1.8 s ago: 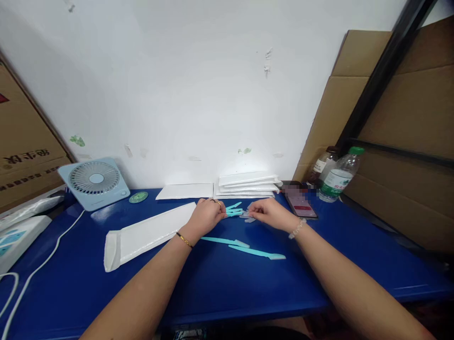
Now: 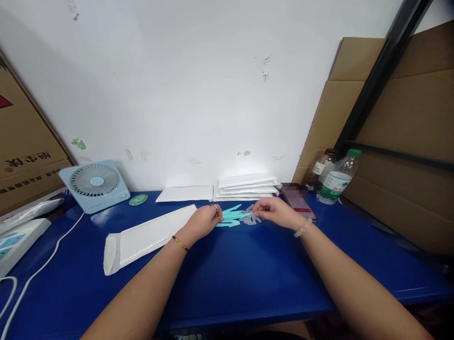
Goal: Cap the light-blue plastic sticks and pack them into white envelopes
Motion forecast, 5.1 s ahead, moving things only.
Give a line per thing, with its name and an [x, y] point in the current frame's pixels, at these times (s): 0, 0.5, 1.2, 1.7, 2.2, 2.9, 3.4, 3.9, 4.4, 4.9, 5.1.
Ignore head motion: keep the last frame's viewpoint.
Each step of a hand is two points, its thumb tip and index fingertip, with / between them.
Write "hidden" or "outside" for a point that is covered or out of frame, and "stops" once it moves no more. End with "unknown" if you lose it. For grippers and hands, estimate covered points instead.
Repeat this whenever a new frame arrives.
light-blue plastic stick: [236, 216] [230, 210] [234, 213] [235, 237] stops
light-blue plastic stick: hidden hidden hidden [228, 224] [229, 216] [230, 214] [231, 214] [233, 215] [231, 232] stops
left hand: [221, 218]/[220, 220] [219, 213]/[220, 213] [224, 216]/[224, 215] [225, 229]/[225, 226] [222, 219]/[221, 221] [221, 219]/[221, 221] [224, 219]/[223, 221] [224, 220]/[223, 222] [225, 222]/[225, 218] [221, 220]/[223, 217] [221, 218]/[221, 221]
right hand: [254, 214]/[254, 214] [258, 198]/[257, 200] [249, 206]/[249, 211] [253, 224]/[253, 223] [255, 216]/[254, 218] [251, 211]/[249, 213] [251, 213]/[250, 215] [248, 215]/[246, 216] [258, 210]/[256, 211] [259, 217]/[259, 217] [259, 209]/[258, 209]

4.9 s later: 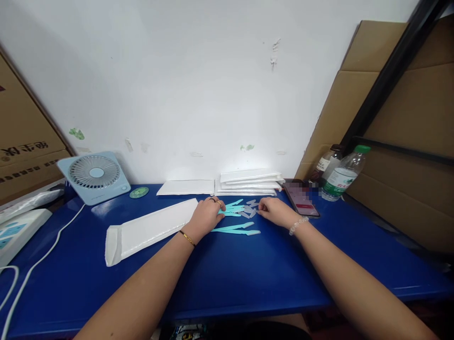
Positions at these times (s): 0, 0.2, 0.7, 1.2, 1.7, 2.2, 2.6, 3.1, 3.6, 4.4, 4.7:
light-blue plastic stick: [228, 213] [231, 212] [232, 208] [238, 211] [236, 223] [236, 223] [236, 223] [236, 223] hidden hidden hidden
light-blue plastic stick: hidden hidden hidden hidden hidden [229, 211] [233, 208] [235, 211] [236, 237] hidden hidden
clear plastic cap: hidden [256, 203] [255, 210] [248, 208] hidden hidden hidden hidden hidden hidden hidden
left hand: [223, 215]/[224, 211] [222, 212]/[222, 216] [224, 206]/[225, 211] [233, 211]/[230, 217] [224, 212]/[224, 208] [221, 207]/[219, 212] [223, 205]/[222, 212] [229, 209]/[225, 216] [228, 219]/[224, 220] [227, 213]/[226, 212] [226, 206]/[225, 209]
right hand: [261, 212]/[261, 212] [261, 204]/[260, 204] [254, 202]/[254, 203] [248, 205]/[246, 204] [254, 214]/[250, 214] [253, 210]/[249, 209] [253, 200]/[255, 202] [248, 213]/[247, 210] [248, 214]/[248, 214] [251, 206]/[249, 208] [253, 201]/[250, 201]

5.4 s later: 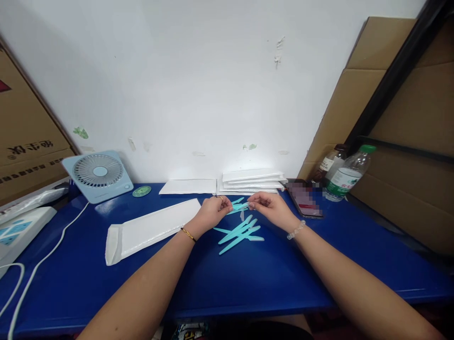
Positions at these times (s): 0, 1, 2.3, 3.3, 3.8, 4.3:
left hand: [232, 208]/[230, 210] [221, 207]/[221, 206] [223, 200]/[221, 207] [229, 205]/[227, 212] [226, 214]/[223, 214] [223, 209]/[221, 210]
right hand: [251, 204]/[250, 202] [255, 208]/[253, 209] [258, 202]/[257, 202] [253, 213]/[251, 212] [257, 206]/[255, 206] [257, 202]/[254, 203]

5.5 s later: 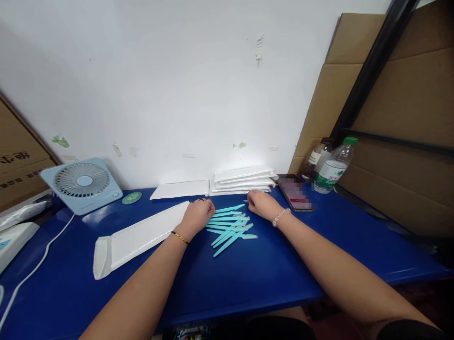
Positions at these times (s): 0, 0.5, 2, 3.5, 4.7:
left hand: [212, 210]/[212, 213] [213, 207]/[213, 210] [216, 207]/[215, 210] [214, 215]/[212, 215] [229, 233]/[229, 227]
right hand: [252, 203]/[249, 203] [250, 193]/[254, 193] [244, 199]/[244, 202] [245, 209]/[246, 213] [241, 231]/[236, 225]

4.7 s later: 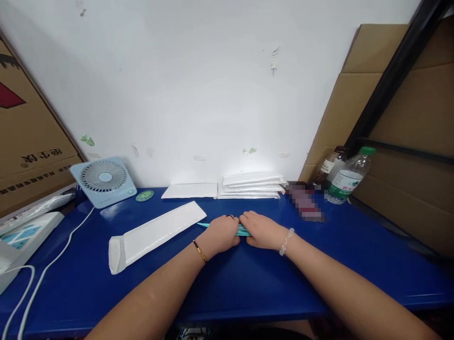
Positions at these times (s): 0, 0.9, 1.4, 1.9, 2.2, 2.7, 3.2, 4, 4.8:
white padded envelope: [157, 233] [157, 233] [157, 233] [194, 209] [214, 188] [232, 199] [236, 197] [233, 195] [225, 195]
bunch of light-blue plastic sticks: [240, 230] [235, 206] [245, 196] [256, 190] [254, 190] [261, 186] [302, 178] [268, 165] hidden
left hand: [236, 236]/[237, 230] [246, 210]/[245, 209] [230, 210]/[221, 188] [188, 186]/[188, 184] [191, 183]/[185, 183] [225, 218]/[229, 180] [235, 217]/[230, 201] [243, 207]/[235, 189] [216, 192]/[222, 188]
right hand: [249, 236]/[243, 229] [229, 206]/[222, 188] [235, 206]/[231, 202] [243, 198]/[243, 200] [242, 199]/[251, 205] [253, 202]/[267, 203] [291, 169]/[286, 176] [252, 162]/[245, 165] [232, 171]/[241, 173]

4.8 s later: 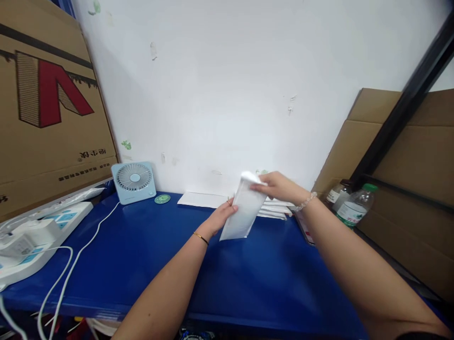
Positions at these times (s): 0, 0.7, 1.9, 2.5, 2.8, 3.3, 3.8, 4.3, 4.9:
white padded envelope: [242, 208] [245, 197] [267, 193] stops
white padded envelope: [202, 200] [201, 201] [198, 203] [232, 211] [228, 207] [204, 185] [179, 228] stops
bunch of light-blue plastic sticks: hidden hidden hidden hidden [255, 235] [241, 233] [247, 243] [253, 244] [253, 244]
left hand: [235, 204]/[239, 201] [199, 199]/[195, 198] [197, 197]/[196, 199] [222, 193]/[218, 189] [219, 185]/[218, 181] [217, 178]/[205, 160] [215, 221]/[212, 208] [226, 216]/[223, 209] [235, 220]/[236, 221]
right hand: [254, 189]/[260, 191] [240, 199]/[244, 197] [223, 209]/[219, 207] [261, 245]/[251, 218] [247, 243]/[241, 221] [247, 241]/[240, 226] [255, 240]/[246, 230] [263, 234]/[262, 234] [263, 224]/[263, 224]

